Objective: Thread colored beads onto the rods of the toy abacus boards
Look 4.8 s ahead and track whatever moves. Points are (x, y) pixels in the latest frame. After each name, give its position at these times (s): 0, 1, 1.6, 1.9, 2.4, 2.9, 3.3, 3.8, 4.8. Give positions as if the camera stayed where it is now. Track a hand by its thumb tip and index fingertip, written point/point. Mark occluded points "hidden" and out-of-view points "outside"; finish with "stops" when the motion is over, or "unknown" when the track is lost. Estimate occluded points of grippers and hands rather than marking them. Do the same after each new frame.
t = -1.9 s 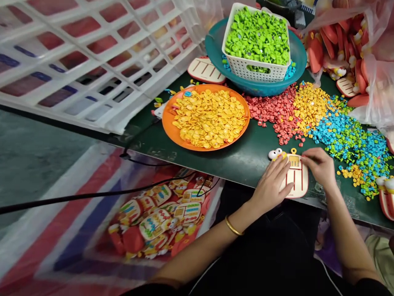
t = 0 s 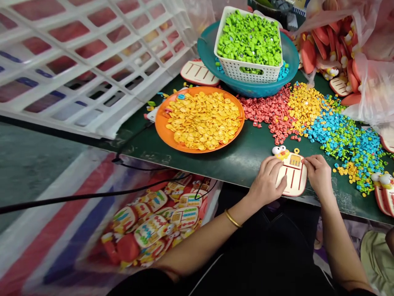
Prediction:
left hand: (285, 176)/(288, 162) (285, 176)/(290, 166) (284, 173)/(285, 163) (284, 170)/(286, 162) (287, 170)/(287, 167) (289, 164)/(288, 165) (285, 174)/(284, 173) (288, 174)/(286, 172) (292, 179)/(296, 166)
right hand: (306, 158)/(300, 160) (298, 138)/(295, 137) (306, 157)/(301, 155) (301, 162)/(296, 162) (302, 158)/(299, 158) (301, 158)/(298, 159) (294, 161)/(291, 162) (309, 159)/(306, 159) (306, 156)/(303, 157)

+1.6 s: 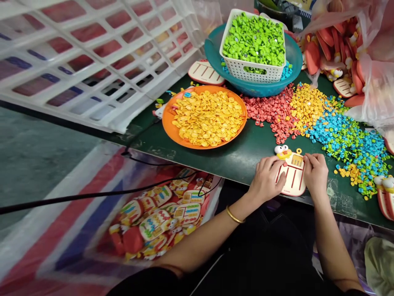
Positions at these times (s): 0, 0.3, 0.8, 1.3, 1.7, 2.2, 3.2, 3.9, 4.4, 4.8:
left hand: (284, 172)/(286, 163) (284, 170)/(287, 162) (287, 170)/(288, 167) (289, 164)/(289, 165) (285, 174)/(284, 172) (288, 174)/(287, 172) (292, 179)/(296, 166) (290, 173)/(285, 167) (289, 174)/(290, 164) (291, 174)/(287, 169)
right hand: (307, 157)/(302, 155) (302, 162)/(297, 162) (302, 159)/(300, 159) (302, 159)/(299, 159) (295, 161)/(292, 162) (310, 160)/(307, 159) (307, 156)/(304, 157) (315, 138)/(314, 140) (307, 148)/(305, 148) (303, 166)/(295, 164)

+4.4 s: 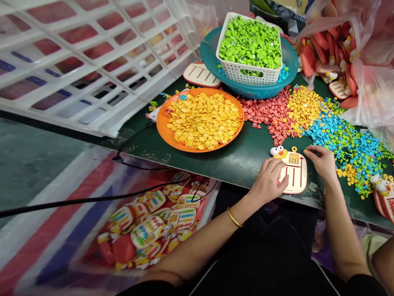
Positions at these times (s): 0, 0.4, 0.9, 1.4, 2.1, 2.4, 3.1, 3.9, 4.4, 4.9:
left hand: (287, 175)/(288, 165) (289, 176)/(285, 170) (287, 176)/(294, 166) (288, 175)/(289, 164) (288, 179)/(302, 172) (291, 177)/(292, 166) (293, 182)/(294, 167) (290, 180)/(288, 172) (291, 179)/(292, 170) (293, 180)/(302, 169)
right hand: (304, 149)/(302, 149) (300, 167)/(292, 166) (303, 120)/(299, 110) (294, 139)/(293, 142) (304, 163)/(299, 161) (302, 170)/(296, 164) (303, 136)/(300, 138) (304, 156)/(299, 157) (304, 157)/(299, 154) (308, 157)/(303, 157)

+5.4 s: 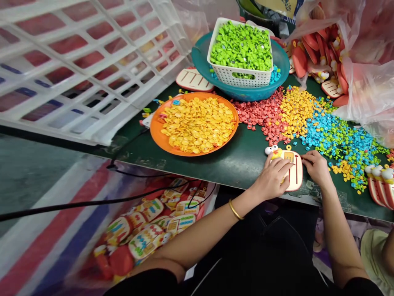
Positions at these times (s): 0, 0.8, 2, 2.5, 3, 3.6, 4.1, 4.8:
small blue bead: hidden hidden hidden hidden hidden hidden (299, 160) (289, 178)
left hand: (290, 177)/(296, 166) (291, 182)/(284, 170) (287, 177)/(298, 167) (293, 177)/(294, 173) (294, 177)/(287, 174) (293, 178)/(299, 164) (295, 185)/(298, 170) (292, 185)/(291, 176)
right hand: (303, 159)/(299, 159) (292, 166)/(284, 165) (305, 149)/(303, 150) (297, 166)/(289, 166) (292, 164)/(288, 166) (305, 154)/(306, 154) (302, 165)/(296, 159) (301, 163)/(297, 162)

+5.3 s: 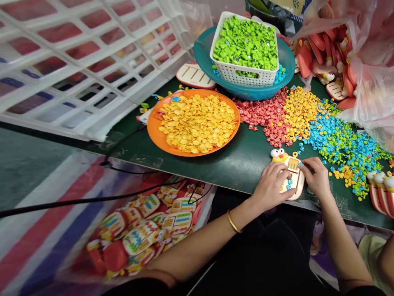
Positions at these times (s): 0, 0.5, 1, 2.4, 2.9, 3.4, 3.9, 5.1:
small blue bead: (300, 164) (302, 165) hidden (298, 174) (289, 170) hidden hidden hidden
left hand: (295, 189)/(291, 180) (295, 189)/(291, 180) (296, 189)/(291, 180) (294, 190)/(289, 182) (292, 191)/(289, 181) (294, 190)/(297, 169) (296, 188)/(300, 175) (296, 188)/(293, 179)
right hand: (302, 166)/(299, 163) (302, 167)/(300, 164) (300, 174)/(297, 174) (296, 174)/(301, 176) (291, 171)/(297, 169) (303, 157)/(298, 153) (303, 169)/(297, 166) (294, 172)/(295, 173)

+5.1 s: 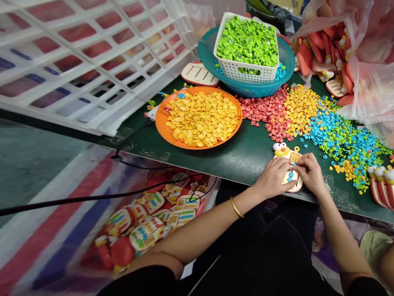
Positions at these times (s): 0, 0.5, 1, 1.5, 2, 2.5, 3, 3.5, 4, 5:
left hand: (296, 181)/(294, 172) (295, 180)/(295, 163) (296, 179)/(297, 170) (298, 185)/(292, 171) unknown
right hand: (294, 166)/(295, 166) (294, 167)/(294, 167) (302, 162)/(297, 161) (303, 160)/(299, 158) (321, 149)/(318, 146) (324, 154)/(320, 151) (306, 157)/(301, 156) (305, 166)/(297, 165) (309, 152)/(306, 153) (304, 156)/(300, 157)

